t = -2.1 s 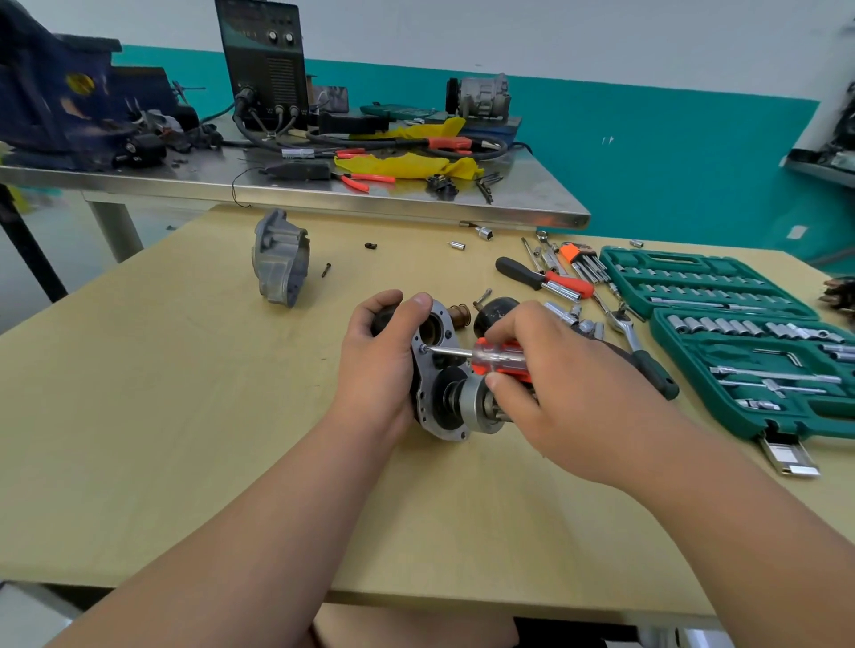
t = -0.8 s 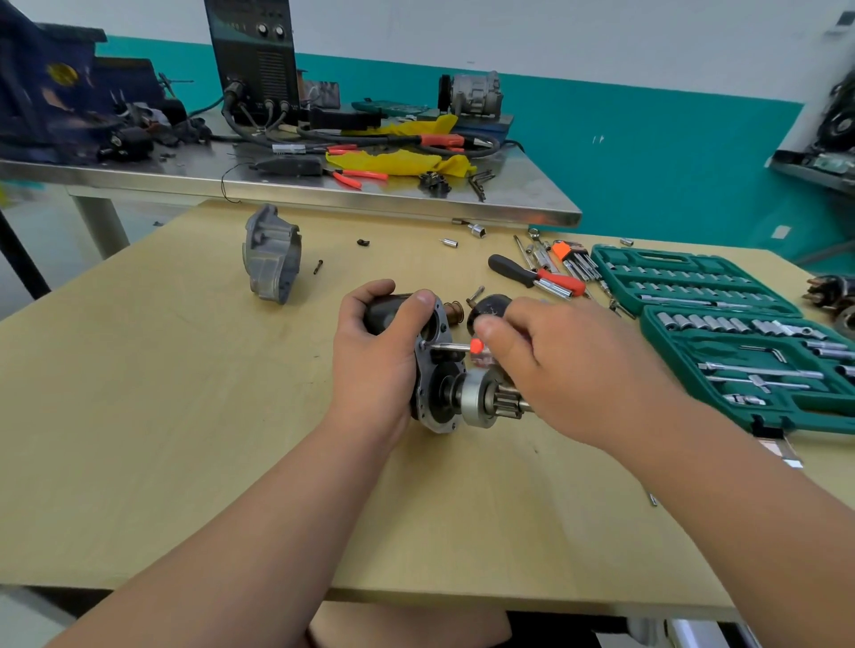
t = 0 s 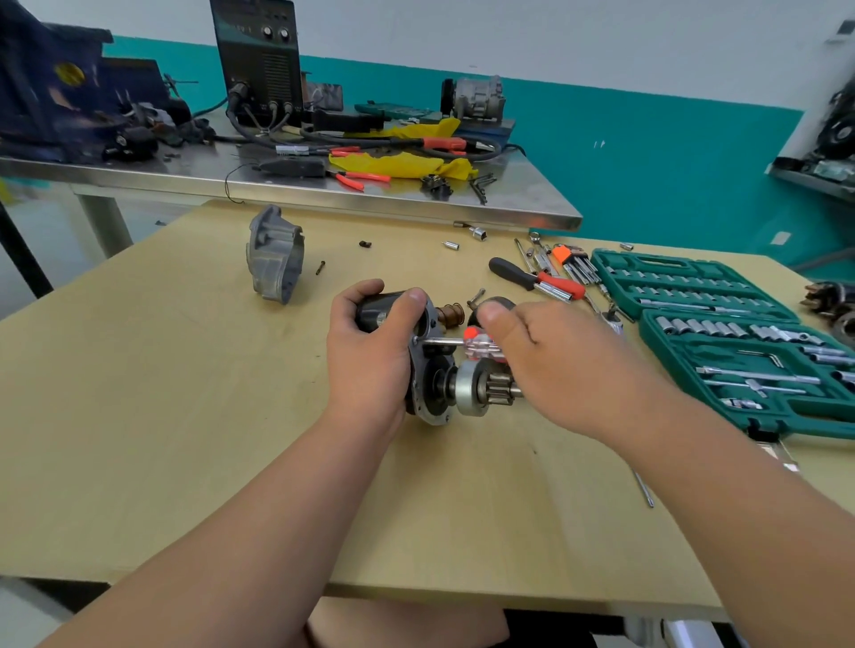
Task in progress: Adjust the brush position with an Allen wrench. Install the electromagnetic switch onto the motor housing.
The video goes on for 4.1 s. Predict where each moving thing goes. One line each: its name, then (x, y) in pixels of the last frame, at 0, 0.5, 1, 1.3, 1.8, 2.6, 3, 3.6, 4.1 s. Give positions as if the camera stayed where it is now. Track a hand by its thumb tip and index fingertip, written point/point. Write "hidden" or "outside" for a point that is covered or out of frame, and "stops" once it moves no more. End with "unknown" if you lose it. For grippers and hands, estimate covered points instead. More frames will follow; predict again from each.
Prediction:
starter drive assembly with pinion shaft and solenoid: (433, 366) (427, 364) (423, 368) (423, 368) (425, 374) (382, 361) (370, 362) (372, 358) (393, 374)
screwdriver with red and clear handle: (476, 342) (471, 334) (453, 338) (454, 343) (431, 346) (541, 378) (572, 381) (621, 387) (621, 387)
brass fork lever with copper plunger: (450, 315) (450, 315) (450, 315) (450, 315) (450, 315) (450, 315) (450, 315) (422, 323) hidden
left hand: (420, 293)/(388, 279) (412, 290)/(380, 282) (407, 294)/(377, 285) (413, 294)/(381, 283) (407, 296)/(379, 285) (404, 316)/(367, 257) (392, 339)/(336, 250) (383, 327)/(337, 261) (408, 333)/(360, 267)
right hand: (474, 308)/(500, 347) (455, 333)/(462, 314) (442, 293)/(463, 338) (430, 348)/(434, 327) (426, 336)/(451, 358) (540, 358)/(553, 323) (447, 297)/(445, 290) (413, 300)/(427, 293) (433, 341)/(425, 316)

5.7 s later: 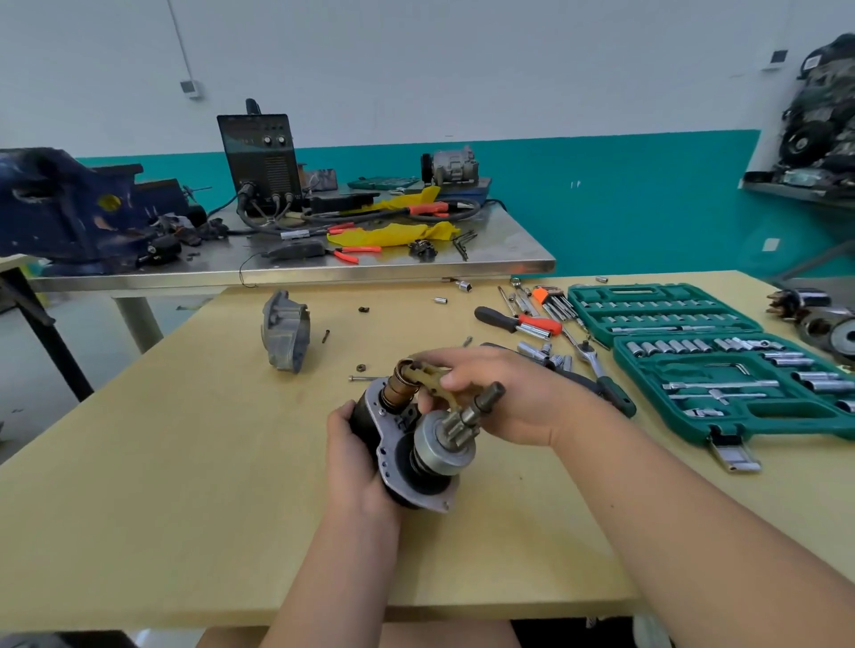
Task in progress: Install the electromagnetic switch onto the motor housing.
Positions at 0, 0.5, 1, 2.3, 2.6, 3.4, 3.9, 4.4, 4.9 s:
starter drive assembly with pinion shaft and solenoid: (417, 448) (439, 445) (460, 442) (473, 437) (475, 445) (477, 451) (459, 445) (460, 436) (453, 450)
brass fork lever with copper plunger: (417, 382) (508, 333) (517, 351) (493, 331) (462, 369) (432, 403) (441, 399) (484, 402) (510, 434)
right hand: (445, 386)/(401, 372) (465, 340)/(438, 336) (492, 329)/(471, 349) (483, 301)/(473, 302) (452, 348)/(445, 378) (439, 374)/(452, 387) (479, 401)/(458, 394) (491, 410)/(477, 372) (488, 419)/(481, 388)

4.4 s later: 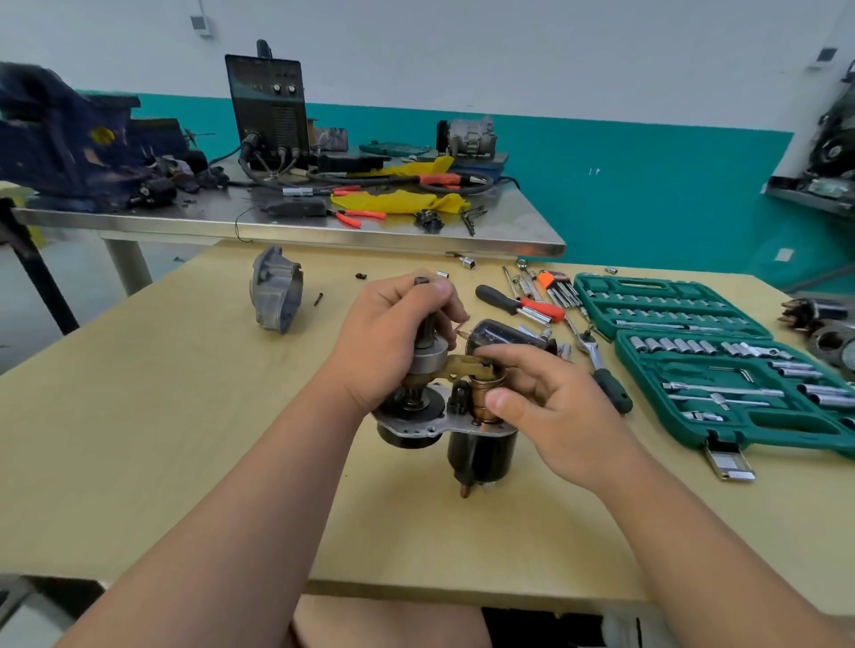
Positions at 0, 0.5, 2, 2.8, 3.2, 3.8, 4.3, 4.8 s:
starter drive assembly with pinion shaft and solenoid: (445, 417) (436, 431) (430, 429) (438, 401) (493, 341) (456, 383) (460, 386) (485, 407)
brass fork lever with copper plunger: (474, 381) (473, 392) (465, 399) (468, 388) (521, 335) (488, 369) (493, 371) (501, 383)
left hand: (448, 286)/(463, 320) (427, 280)/(439, 321) (425, 275)/(435, 323) (325, 292)/(354, 290) (321, 353)/(332, 346) (339, 366)/(333, 372) (343, 354)/(334, 364) (483, 366)/(464, 374)
right hand: (481, 392)/(470, 350) (477, 402)/(473, 367) (432, 464)/(449, 363) (438, 424)/(461, 380) (487, 359)/(514, 319) (460, 406)/(479, 352) (465, 408)/(484, 349) (459, 406)/(475, 355)

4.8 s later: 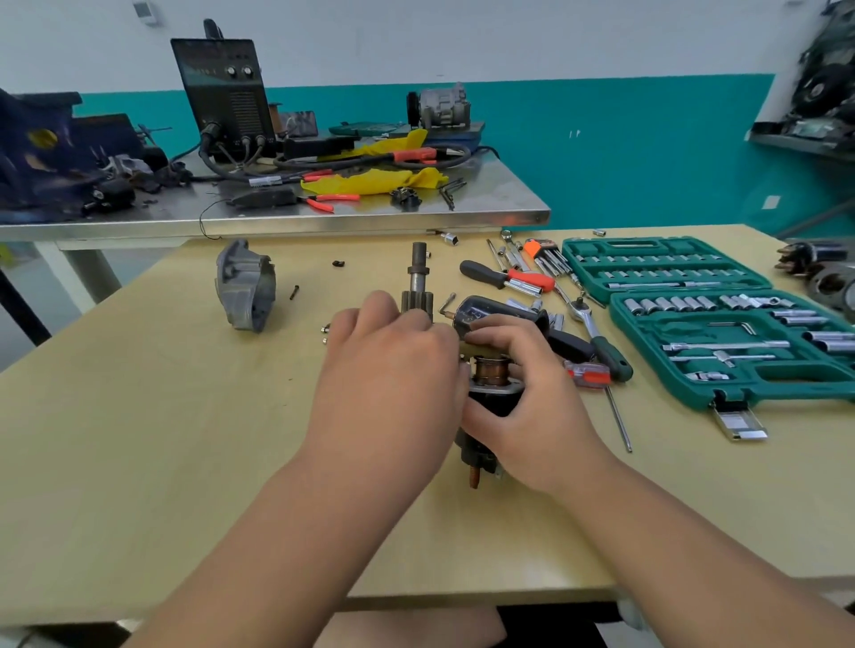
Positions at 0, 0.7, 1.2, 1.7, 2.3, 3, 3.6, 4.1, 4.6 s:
starter drive assembly with pinion shaft and solenoid: (474, 390) (481, 395) (474, 396) (475, 398) (477, 401) (462, 394) (448, 408) (430, 409) (456, 388)
brass fork lever with copper plunger: (489, 363) (489, 366) (486, 367) (483, 371) (480, 375) (477, 371) (475, 389) (475, 385) (489, 364)
left hand: (466, 346)/(448, 357) (445, 339)/(437, 351) (428, 348)/(429, 366) (429, 344)/(431, 367) (436, 354)/(435, 365) (442, 347)/(424, 366) (440, 363)/(437, 336) (450, 389)/(447, 364) (366, 280)/(361, 269)
right hand: (446, 393)/(459, 335) (444, 400)/(459, 337) (445, 401)/(459, 341) (440, 405)/(455, 341) (440, 402)/(453, 341) (442, 400)/(459, 339) (442, 419)/(447, 359) (446, 424)/(445, 362) (463, 405)/(466, 344)

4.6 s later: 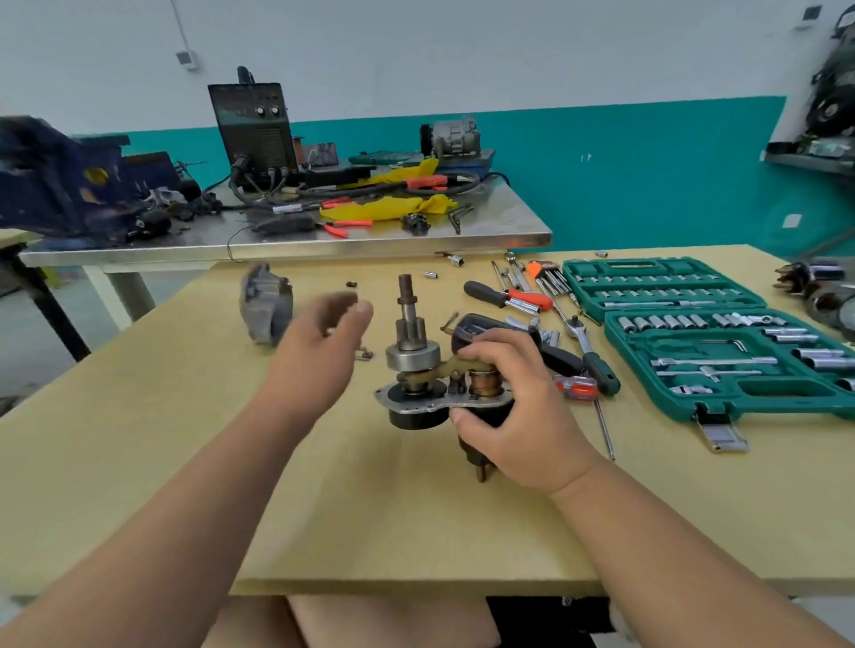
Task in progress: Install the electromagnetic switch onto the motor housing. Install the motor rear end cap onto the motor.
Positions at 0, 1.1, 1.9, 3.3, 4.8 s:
starter drive assembly with pinion shaft and solenoid: (444, 394) (395, 375) (403, 405) (392, 357) (412, 370)
brass fork lever with copper plunger: (473, 373) (420, 355) (407, 374) hidden hidden
black cylindrical motor housing: (492, 334) (483, 338) (520, 337) (501, 354) (540, 340)
left hand: (365, 299)/(362, 289) (386, 362)/(388, 328) (366, 357)/(349, 397) (404, 278)/(365, 281) (411, 347)/(382, 282)
right hand: (450, 410)/(452, 355) (465, 360)/(492, 325) (524, 298)/(508, 322) (494, 354)/(471, 325) (561, 313)/(505, 316)

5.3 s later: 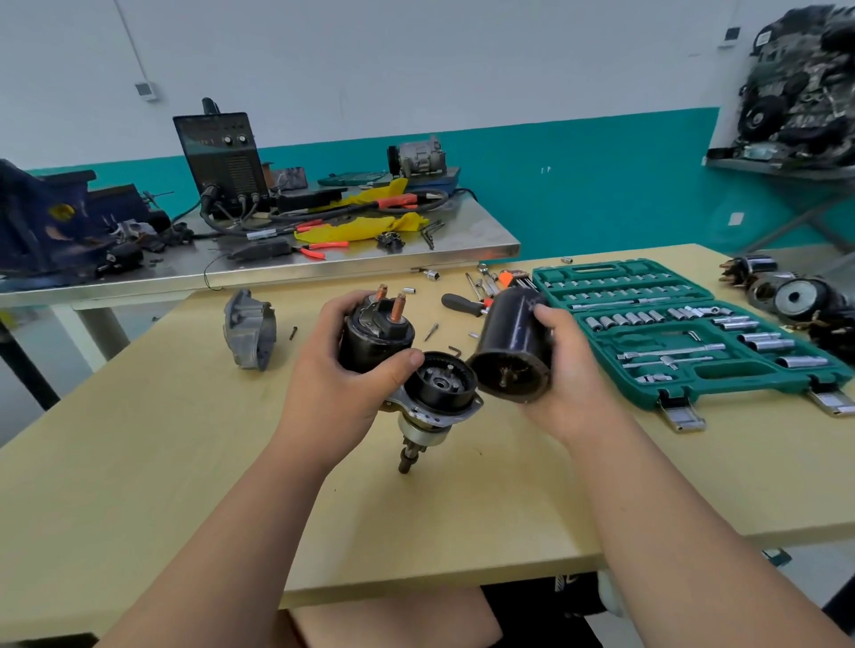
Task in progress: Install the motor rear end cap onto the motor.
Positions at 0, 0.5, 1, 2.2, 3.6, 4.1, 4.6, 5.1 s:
starter drive assembly with pinion shaft and solenoid: (414, 378) (371, 380) (369, 385) (352, 378) (345, 351) (226, 356) (229, 355) (402, 365)
brass fork lever with copper plunger: hidden (359, 405) hidden hidden hidden (240, 368) (238, 370) (415, 386)
black cylindrical motor housing: (513, 345) (422, 322) (423, 330) (410, 336) (287, 328) (161, 334) (162, 333) (339, 335)
gray cast aluminum end cap: (250, 330) (250, 330) (250, 330) (250, 330) (250, 330) (271, 296) (292, 262) (444, 235)
left hand: (415, 358)/(387, 303) (351, 323)/(350, 293) (354, 323)/(348, 296) (375, 362)/(328, 311) (333, 369)/(301, 321) (198, 364)/(185, 328) (195, 366)/(187, 332) (378, 381)/(360, 339)
right hand: (523, 303)/(498, 309) (404, 316)/(423, 244) (406, 332)/(422, 265) (379, 373)/(405, 302) (376, 288)/(342, 297) unknown

